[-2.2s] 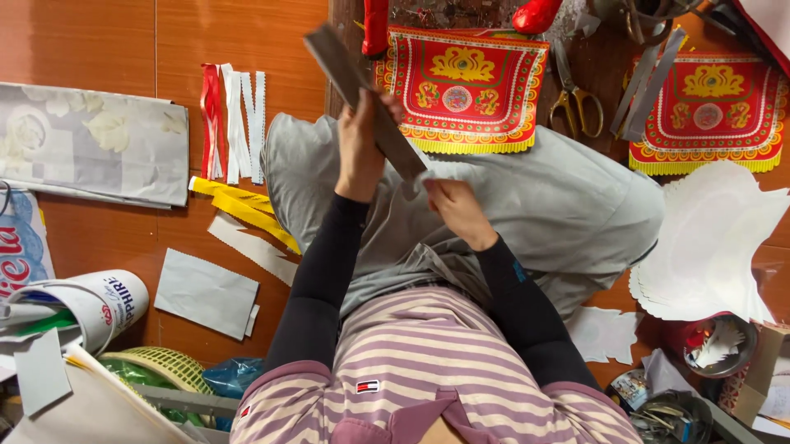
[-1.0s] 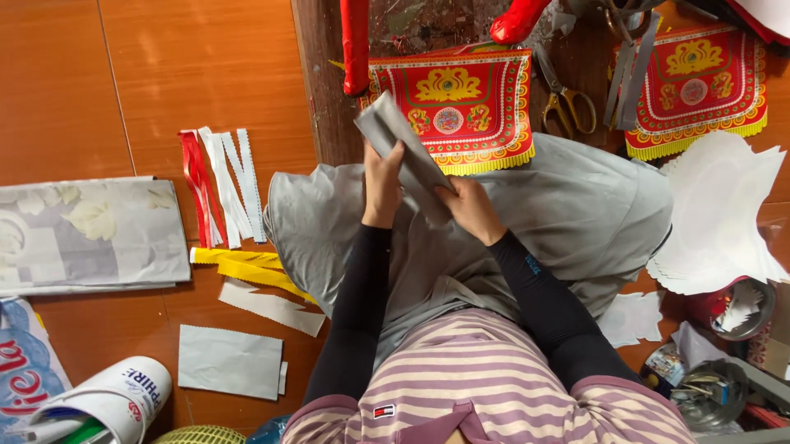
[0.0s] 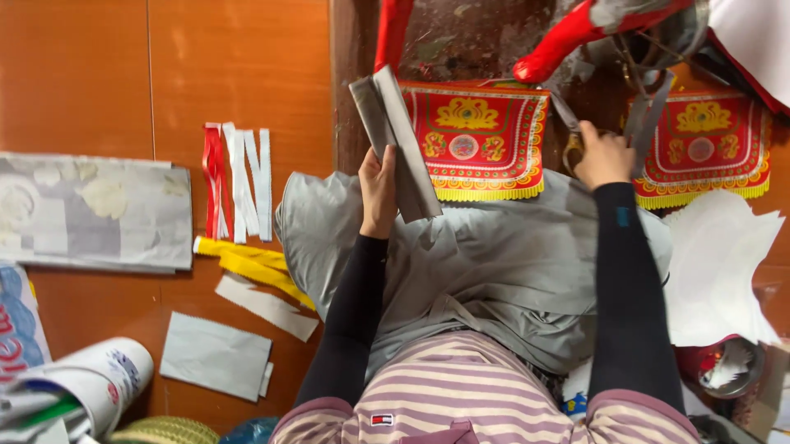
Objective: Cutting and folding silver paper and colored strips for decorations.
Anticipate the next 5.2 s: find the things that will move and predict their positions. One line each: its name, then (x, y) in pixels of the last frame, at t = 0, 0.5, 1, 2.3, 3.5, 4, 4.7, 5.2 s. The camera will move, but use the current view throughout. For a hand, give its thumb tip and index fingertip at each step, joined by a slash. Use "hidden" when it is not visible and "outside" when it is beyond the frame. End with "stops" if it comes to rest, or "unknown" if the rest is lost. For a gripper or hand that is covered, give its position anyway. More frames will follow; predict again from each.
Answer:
folded silver paper: (397, 142) (380, 137) (389, 137) (410, 144) (429, 148) (426, 149) (430, 151) (422, 163)
gold-handled scissors: (573, 131) (468, 249) (436, 240) (436, 232) (446, 218) (445, 208) (444, 191) (440, 182)
left hand: (389, 146)/(397, 140) (369, 141)/(379, 141) (378, 142)/(386, 146) (403, 148)/(410, 147) (421, 153)/(428, 157) (425, 158)/(432, 155) (427, 157)/(435, 155) (425, 163)/(430, 162)
right hand: (588, 159)/(585, 121) (475, 258)/(468, 249) (429, 250)/(437, 229) (425, 233)/(428, 234) (437, 222)/(438, 229) (437, 216)/(437, 197) (434, 197)/(434, 183) (438, 188)/(434, 170)

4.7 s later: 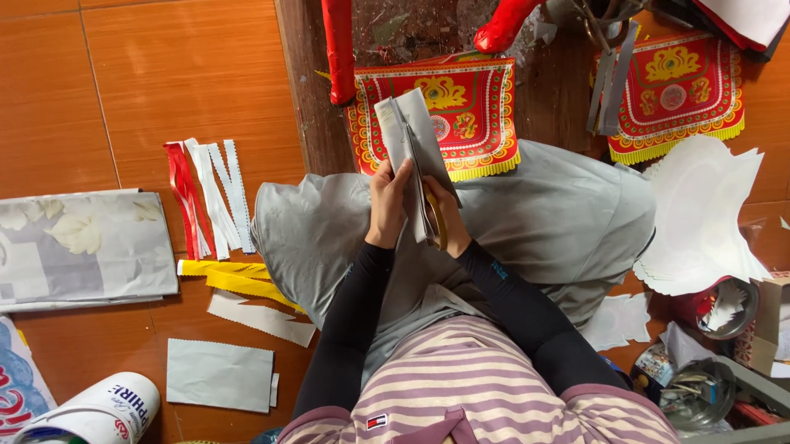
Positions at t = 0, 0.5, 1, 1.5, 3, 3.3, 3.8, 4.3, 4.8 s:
folded silver paper: (406, 154) (400, 167) (400, 172) (382, 173) (437, 182) (440, 187) (439, 182) (452, 162) (452, 153)
gold-handled scissors: (426, 191) (420, 182) (419, 169) (448, 136) (495, 110) stops
left hand: (404, 160)/(411, 157) (403, 166)/(408, 164) (404, 166)/(408, 163) (377, 159)/(383, 159) (433, 181)/(445, 190) (432, 181)/(447, 190) (432, 178)/(446, 189) (434, 181)/(454, 191) (432, 184)/(448, 194)
right hand: (417, 198)/(416, 184) (420, 188)/(413, 171) (414, 174)/(412, 159) (445, 149)/(450, 139) (445, 151)/(479, 111) (438, 153)/(440, 150) (430, 166)/(432, 170) (438, 158)/(437, 168) (434, 165)/(431, 174)

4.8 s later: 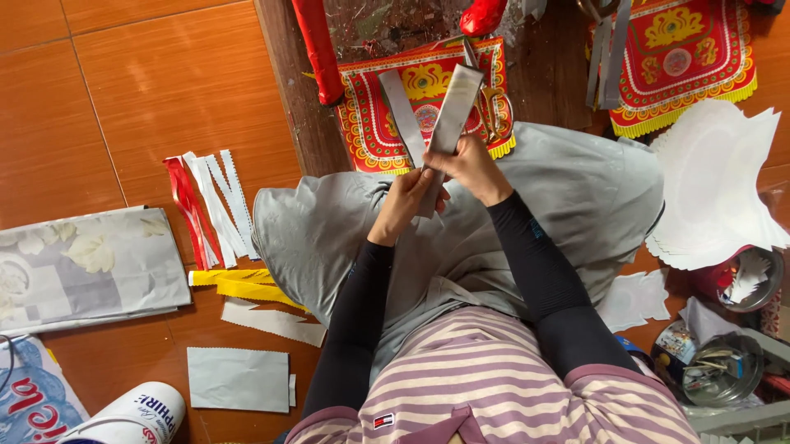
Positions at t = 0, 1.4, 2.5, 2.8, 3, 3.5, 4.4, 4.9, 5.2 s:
folded silver paper: (447, 136) (351, 148) (329, 206) (350, 219) (353, 225) (356, 220) (352, 133) (376, 138) (394, 129)
gold-handled scissors: (483, 89) (477, 89) (440, 215) (451, 221) (448, 225) (450, 217) (447, 221) (444, 230) (442, 229)
left hand: (430, 169)/(448, 179) (378, 151)/(396, 148) (387, 180)/(388, 171) (428, 193)/(423, 186) (431, 196)/(425, 189) (433, 196)/(428, 194) (418, 188)/(418, 184) (417, 213)/(413, 205) (422, 222)/(418, 223)
right hand: (429, 149)/(428, 159) (474, 128)/(474, 95) (439, 236)/(413, 191) (436, 229)/(428, 216) (431, 234)/(424, 219) (435, 232)/(427, 210) (435, 241)/(423, 221) (433, 241)/(430, 235) (428, 239)/(428, 236)

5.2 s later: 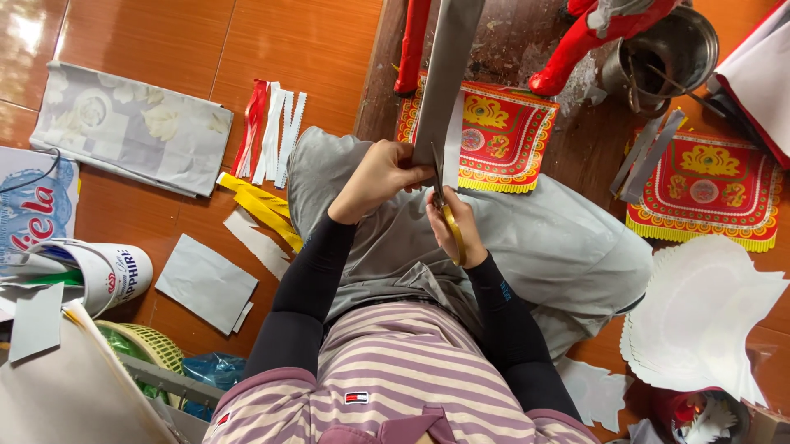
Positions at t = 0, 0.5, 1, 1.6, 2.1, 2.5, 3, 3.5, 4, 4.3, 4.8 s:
folded silver paper: (446, 80) (420, 99) (429, 112) (443, 111) (444, 110) (454, 115) (465, 128) (457, 135) (454, 135) (456, 134) (440, 113)
gold-handled scissors: (443, 203) (438, 205) (453, 199) (460, 199) (459, 198) (456, 195) (459, 196) (470, 205) (467, 192) (464, 190) (469, 212)
left hand: (431, 171)/(427, 176) (428, 143)/(427, 130) (441, 154)/(443, 149) (451, 144)/(453, 142) (447, 152)/(449, 145) (443, 162)/(444, 159) (449, 176)/(450, 173) (454, 161)/(455, 160) (463, 154)/(459, 162) (464, 153)/(461, 160) (442, 125)/(450, 123)
right hand: (427, 208)/(428, 205) (431, 207)/(432, 198) (433, 200)/(430, 194) (438, 204)/(432, 191) (442, 206)/(441, 196) (442, 208)/(440, 192) (440, 202)/(445, 192) (465, 184)/(445, 192) (451, 190)/(444, 188) (451, 187)/(446, 186) (449, 196)/(450, 181)

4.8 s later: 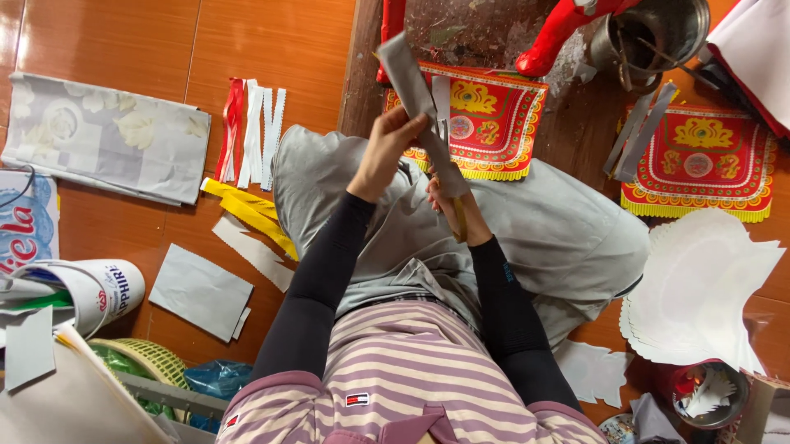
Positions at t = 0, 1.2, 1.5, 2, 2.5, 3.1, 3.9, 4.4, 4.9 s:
folded silver paper: (417, 101) (440, 126) (429, 132) (425, 132) (432, 130) (432, 142) (431, 161) (445, 175) (416, 148)
gold-handled scissors: (454, 200) (443, 186) (445, 180) (436, 191) (444, 192) (441, 191) (447, 184) (457, 165) (451, 172)
left hand: (420, 113)/(429, 111) (430, 152)/(424, 156) (434, 153)/(435, 153) (432, 140)/(437, 138) (433, 135)/(436, 136) (428, 157)/(423, 156) (436, 144)/(432, 145) (445, 140)/(442, 144) (440, 133)/(436, 136)
right hand: (433, 185)/(434, 169) (427, 188)/(426, 175) (429, 178)/(422, 178) (426, 191)/(416, 187) (433, 186)/(429, 168) (424, 190)/(424, 186) (430, 183)/(433, 180) (456, 163)/(441, 165) (438, 174)/(440, 170)

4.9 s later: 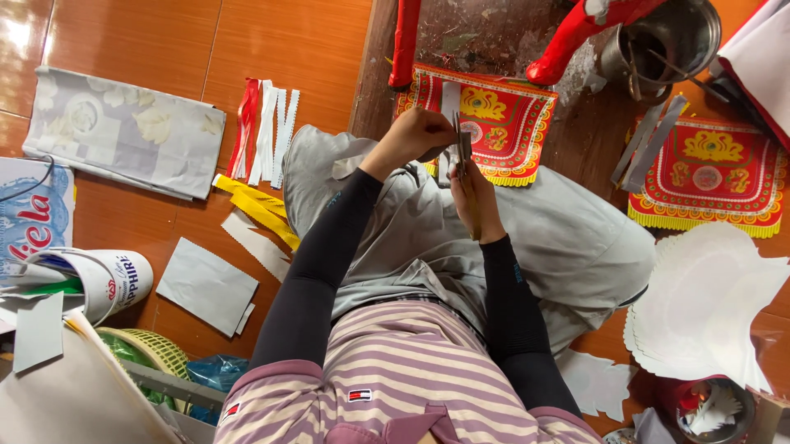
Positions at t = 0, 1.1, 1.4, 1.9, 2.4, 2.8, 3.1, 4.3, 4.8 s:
folded silver paper: (432, 150) (412, 139) (382, 111) (426, 131) (425, 121) (434, 115) (455, 108) (452, 128) (439, 131)
gold-handled scissors: (465, 175) (466, 169) (471, 168) (451, 184) (449, 183) (453, 182) (465, 175) (497, 149) (503, 149)
left hand: (456, 137)/(452, 140) (401, 123)/(408, 118) (387, 115)/(390, 109) (430, 134)/(435, 133) (429, 125)/(433, 123) (436, 125)/(439, 117) (457, 118)/(457, 116) (466, 142)/(463, 138) (439, 135)/(437, 131)
right hand: (452, 177)/(454, 173) (440, 188)/(453, 170) (451, 182)/(458, 171) (437, 180)/(442, 178) (434, 183)/(431, 175) (438, 184)/(436, 179) (449, 175)/(449, 166) (474, 149)/(488, 140) (476, 152)/(494, 137)

